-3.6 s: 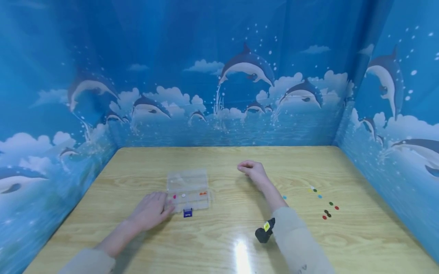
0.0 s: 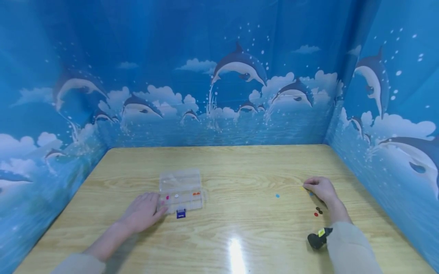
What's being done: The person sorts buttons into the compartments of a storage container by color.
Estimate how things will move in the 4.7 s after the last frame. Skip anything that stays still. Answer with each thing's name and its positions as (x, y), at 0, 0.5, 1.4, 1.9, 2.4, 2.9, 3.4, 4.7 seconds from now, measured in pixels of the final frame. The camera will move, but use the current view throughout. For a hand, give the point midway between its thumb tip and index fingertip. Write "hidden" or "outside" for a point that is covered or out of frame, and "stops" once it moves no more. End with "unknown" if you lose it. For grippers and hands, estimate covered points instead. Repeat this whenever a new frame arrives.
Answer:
white button: (304, 186) (304, 186) (304, 182) (299, 176) (293, 176) (285, 175) (269, 172) (217, 174)
right hand: (304, 185) (304, 186) (307, 178) (299, 174) (294, 173) (285, 172) (270, 171) (217, 173)

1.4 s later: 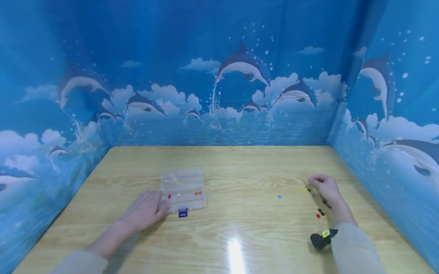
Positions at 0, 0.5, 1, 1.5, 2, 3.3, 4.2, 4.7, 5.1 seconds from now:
white button: (307, 183) (301, 177) (296, 177) (288, 176) (272, 173) (220, 174) (202, 181) (189, 183) (181, 185)
right hand: (309, 179) (302, 175) (296, 174) (288, 173) (273, 171) (219, 173) (201, 180) (188, 183) (180, 184)

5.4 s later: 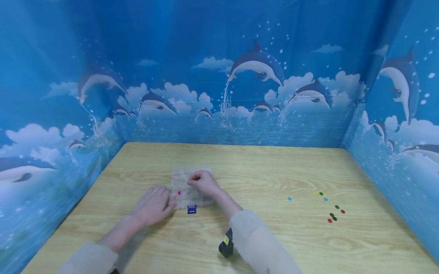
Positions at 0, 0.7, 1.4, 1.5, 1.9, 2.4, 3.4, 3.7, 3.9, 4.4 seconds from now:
white button: (188, 183) (184, 193) stops
right hand: (187, 182) (188, 181) (203, 176) (206, 175) (221, 172) (239, 171) (275, 170) (283, 170) (290, 170) (306, 170)

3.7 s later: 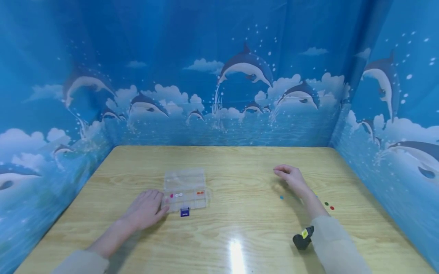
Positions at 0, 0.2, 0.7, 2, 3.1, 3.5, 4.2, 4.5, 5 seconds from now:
light blue button: (316, 197) (316, 197) (316, 197) (316, 197) (316, 197) (316, 197) (315, 197) (314, 194) (301, 189)
right hand: (274, 169) (281, 169) (297, 169) (320, 189) (315, 196) (315, 197) (316, 196) (314, 193) (302, 187)

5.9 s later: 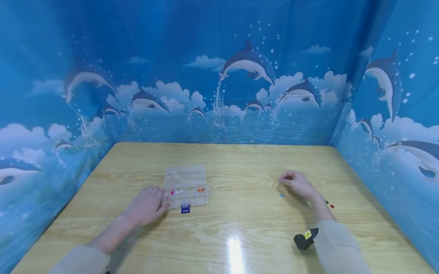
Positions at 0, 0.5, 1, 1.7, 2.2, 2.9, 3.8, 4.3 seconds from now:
light blue button: (279, 181) (268, 179) (258, 180) (245, 179) (235, 178) (214, 180) (195, 181) (191, 184)
right hand: (279, 180) (269, 178) (258, 178) (246, 179) (235, 178) (214, 179) (196, 181) (191, 184)

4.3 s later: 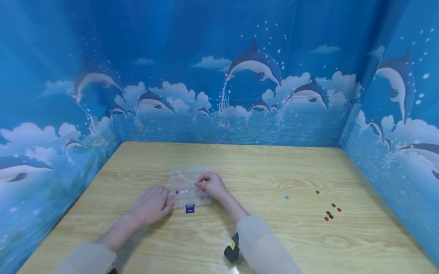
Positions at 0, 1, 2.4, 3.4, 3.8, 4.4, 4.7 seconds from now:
right hand: (196, 185) (202, 179) (251, 169) (283, 171) (290, 175) (290, 187) (287, 193)

